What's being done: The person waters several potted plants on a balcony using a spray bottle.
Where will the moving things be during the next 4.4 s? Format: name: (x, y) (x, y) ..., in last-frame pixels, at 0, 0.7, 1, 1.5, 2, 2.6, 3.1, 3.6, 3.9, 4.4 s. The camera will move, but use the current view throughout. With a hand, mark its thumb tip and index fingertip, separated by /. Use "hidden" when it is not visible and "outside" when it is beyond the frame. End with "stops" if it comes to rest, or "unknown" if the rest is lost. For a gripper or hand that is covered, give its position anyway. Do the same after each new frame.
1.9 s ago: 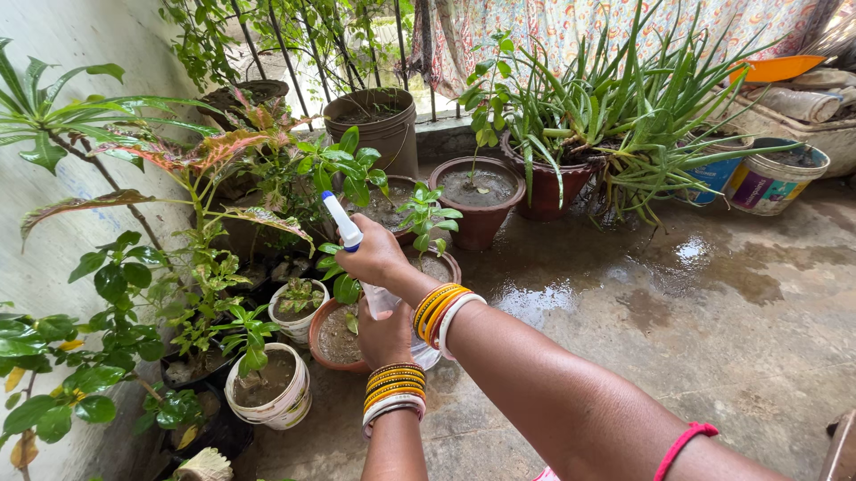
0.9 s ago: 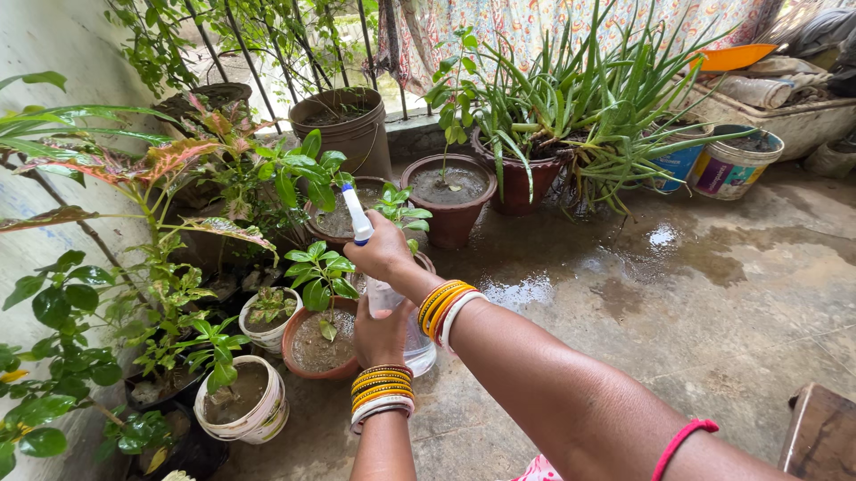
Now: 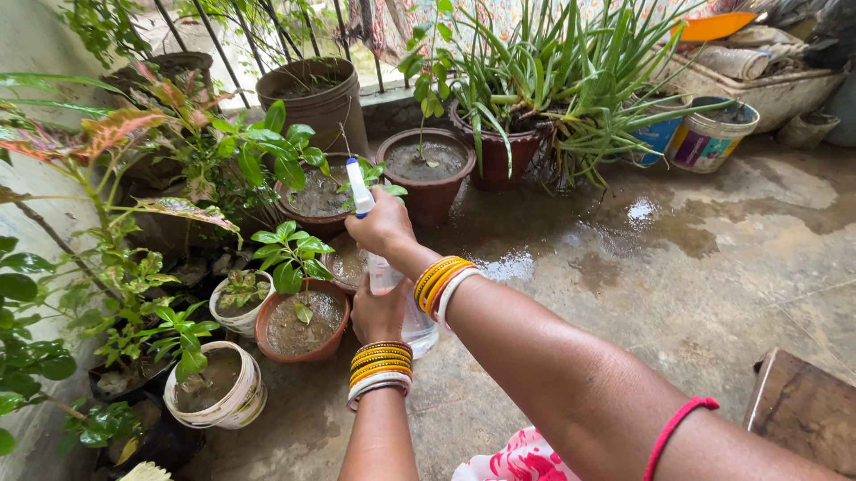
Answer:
clear spray bottle with white and blue nozzle: (387, 267) (365, 270) (348, 277) (353, 276) (360, 273) (357, 275) (353, 276) (357, 277) (359, 278) (351, 271)
left hand: (412, 276)/(378, 270) (389, 273)/(365, 270) (375, 269)/(359, 269) (379, 269)/(363, 267) (385, 270)/(363, 265) (382, 271)/(361, 268) (378, 271)/(358, 267) (381, 271)/(360, 270) (381, 270)/(360, 269) (376, 263)/(347, 262)
right hand: (350, 219)/(363, 206) (324, 229)/(335, 210) (303, 243)/(308, 216) (309, 241)/(315, 220) (319, 241)/(326, 220) (314, 244)/(318, 220) (310, 247)/(315, 221) (316, 245)/(322, 221) (317, 244)/(324, 221) (305, 245)/(312, 215)

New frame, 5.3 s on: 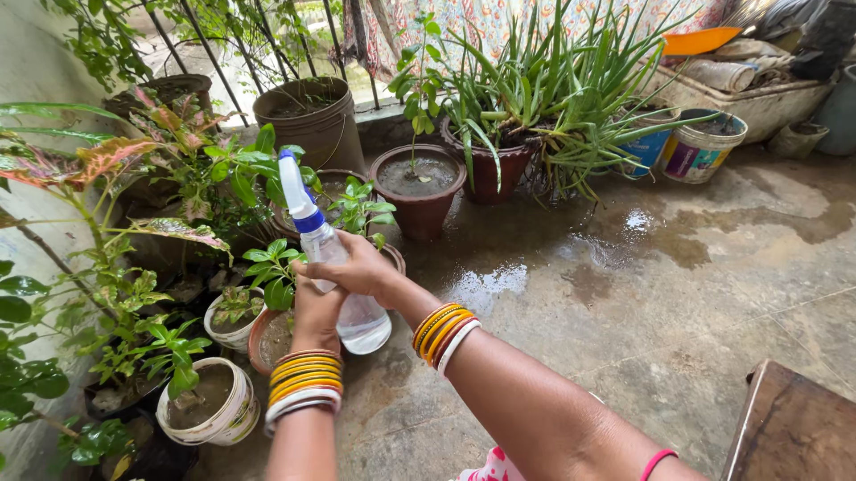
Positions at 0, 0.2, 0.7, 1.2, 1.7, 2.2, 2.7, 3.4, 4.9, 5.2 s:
clear spray bottle with white and blue nozzle: (336, 267) (349, 268) (360, 296) (350, 299) (353, 301) (361, 310) (378, 310) (364, 313) (298, 338) (292, 324)
left hand: (355, 270)/(330, 242) (321, 256)/(303, 232) (364, 249)/(334, 238) (349, 251)/(335, 245) (350, 254)/(333, 241) (368, 263)/(346, 258) (384, 262)/(372, 255) (366, 264)/(347, 262) (283, 279)/(253, 282) (275, 270)/(237, 268)
right hand: (306, 272)/(314, 247) (318, 264)/(330, 248) (336, 292)/(347, 279) (329, 291)/(343, 276) (332, 292)/(346, 277) (338, 300)/(354, 286) (356, 296)/(372, 288) (341, 305)/(354, 286) (266, 339)/(284, 319) (265, 331)/(277, 310)

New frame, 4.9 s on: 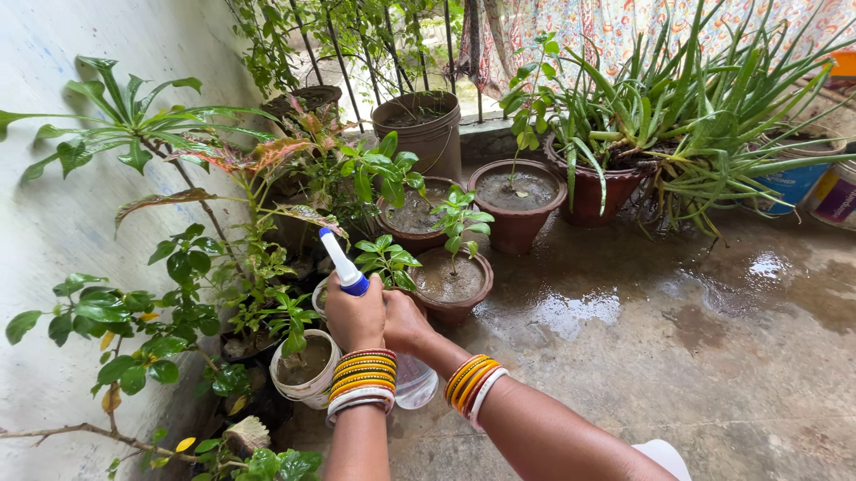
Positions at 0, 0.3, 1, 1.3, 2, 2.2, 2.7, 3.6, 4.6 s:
clear spray bottle with white and blue nozzle: (381, 330) (378, 316) (362, 317) (373, 308) (392, 301) (397, 300) (408, 299) (423, 286) (420, 304)
left hand: (376, 274)/(351, 274) (371, 265)/(340, 259) (355, 263)/(325, 259) (372, 253)/(344, 239) (389, 248)/(364, 246) (395, 246)/(369, 239) (407, 246)/(380, 239) (433, 243)/(403, 223) (422, 251)/(396, 243)
right hand: (355, 325)/(371, 311) (355, 318)/(367, 302) (337, 317)/(351, 298) (349, 308)/(360, 288) (366, 300)/(377, 279) (372, 298)/(382, 279) (383, 296)/(395, 278) (397, 287)/(401, 258) (397, 298)/(406, 288)

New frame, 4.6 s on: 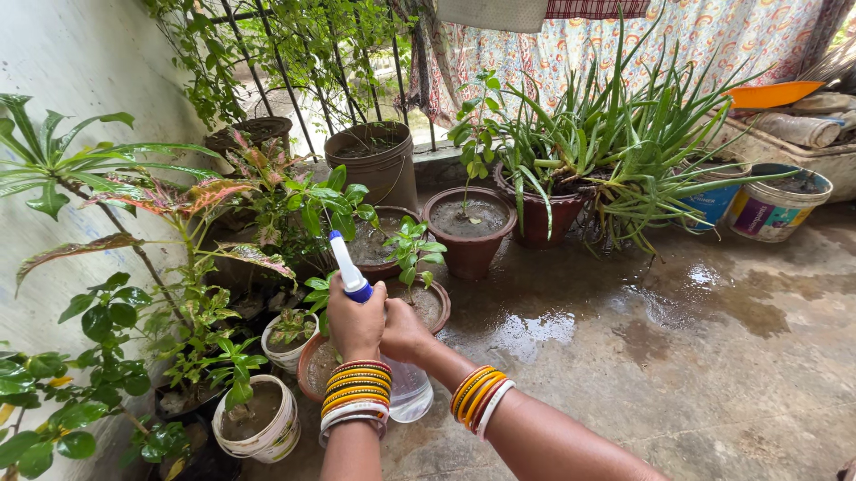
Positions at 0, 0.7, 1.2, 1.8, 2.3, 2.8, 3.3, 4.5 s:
clear spray bottle with white and blue nozzle: (381, 337) (351, 352) (314, 370) (194, 411) (112, 475) (106, 418) (177, 329) (350, 297)
left hand: (382, 282)/(354, 275) (344, 293)/(315, 286) (303, 305)/(264, 304) (169, 327)/(146, 332) (66, 386)/(32, 391) (66, 329)/(31, 322) (153, 242)/(108, 235) (327, 320)/(279, 289)
right hand: (357, 333)/(366, 321) (318, 351)/(328, 330) (276, 370)/(280, 342) (128, 420)/(160, 397) outside/(82, 454) (10, 451)/(76, 404) (98, 342)/(147, 318) (313, 281)/(320, 279)

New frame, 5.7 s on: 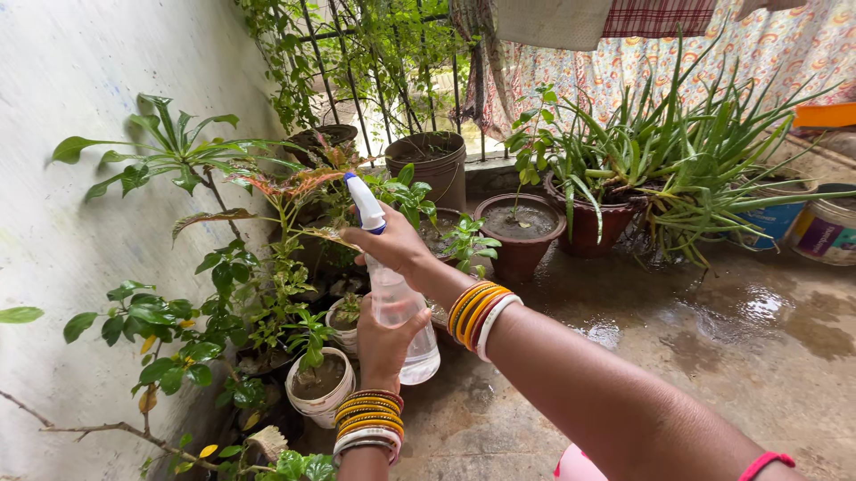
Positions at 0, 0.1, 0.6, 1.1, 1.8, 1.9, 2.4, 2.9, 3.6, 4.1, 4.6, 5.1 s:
clear spray bottle with white and blue nozzle: (393, 290) (396, 292) (403, 300) (411, 311) (425, 316) (428, 317) (433, 323) (456, 330) (464, 334) (455, 347) (443, 326) (438, 323)
left hand: (428, 312)/(397, 292) (430, 315)/(402, 292) (438, 323)/(410, 301) (442, 330)/(414, 309) (453, 333)/(433, 315) (455, 331)/(434, 314) (457, 330)/(438, 316) (476, 336)/(463, 332) (486, 350)/(475, 335) (480, 343)/(469, 342) (463, 321)/(449, 315) (456, 323)/(435, 317)
right hand: (342, 233)/(355, 210) (344, 239)/(359, 209) (359, 249)/(362, 225) (368, 259)/(371, 247) (384, 266)/(385, 257) (385, 268)/(390, 261) (394, 273)/(398, 264) (425, 284)/(427, 273) (437, 296)/(439, 271) (417, 309)/(422, 297) (408, 293)/(409, 279) (402, 287)/(401, 269)

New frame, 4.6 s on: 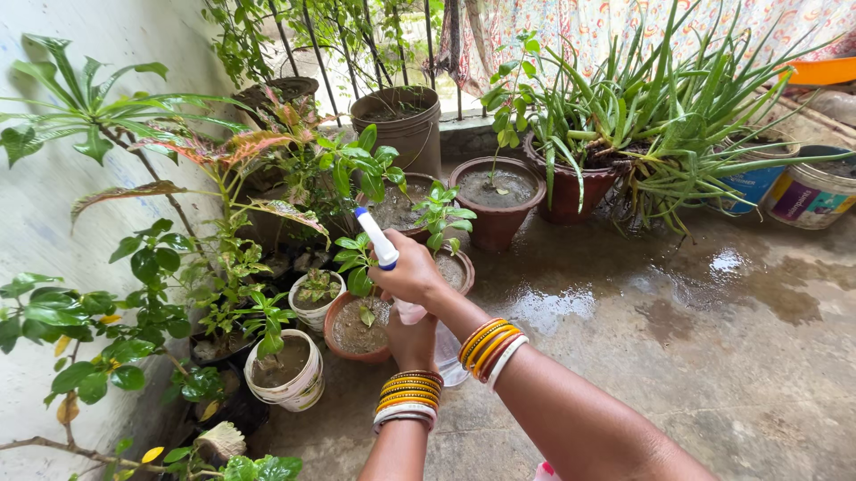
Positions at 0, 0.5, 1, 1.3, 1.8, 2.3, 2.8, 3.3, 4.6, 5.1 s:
clear spray bottle with white and blue nozzle: (413, 305) (408, 303) (415, 311) (420, 308) (438, 308) (478, 287) (518, 265) (526, 270) (637, 229) (605, 223)
left hand: (435, 299)/(420, 291) (428, 301)/(405, 293) (436, 309)/(413, 296) (441, 308)/(417, 292) (461, 308)/(434, 289) (498, 288)/(476, 269) (539, 274)/(521, 251) (547, 273)/(526, 252) (665, 219)/(649, 212) (628, 214)/(605, 204)
right hand: (374, 271)/(375, 255) (366, 265)/(365, 244) (378, 266)/(383, 253) (385, 261)/(395, 248) (407, 262)/(416, 249) (451, 231)/(461, 218) (497, 209)/(510, 198) (504, 218)/(511, 203) (636, 156)/(646, 155) (592, 156)/(601, 150)

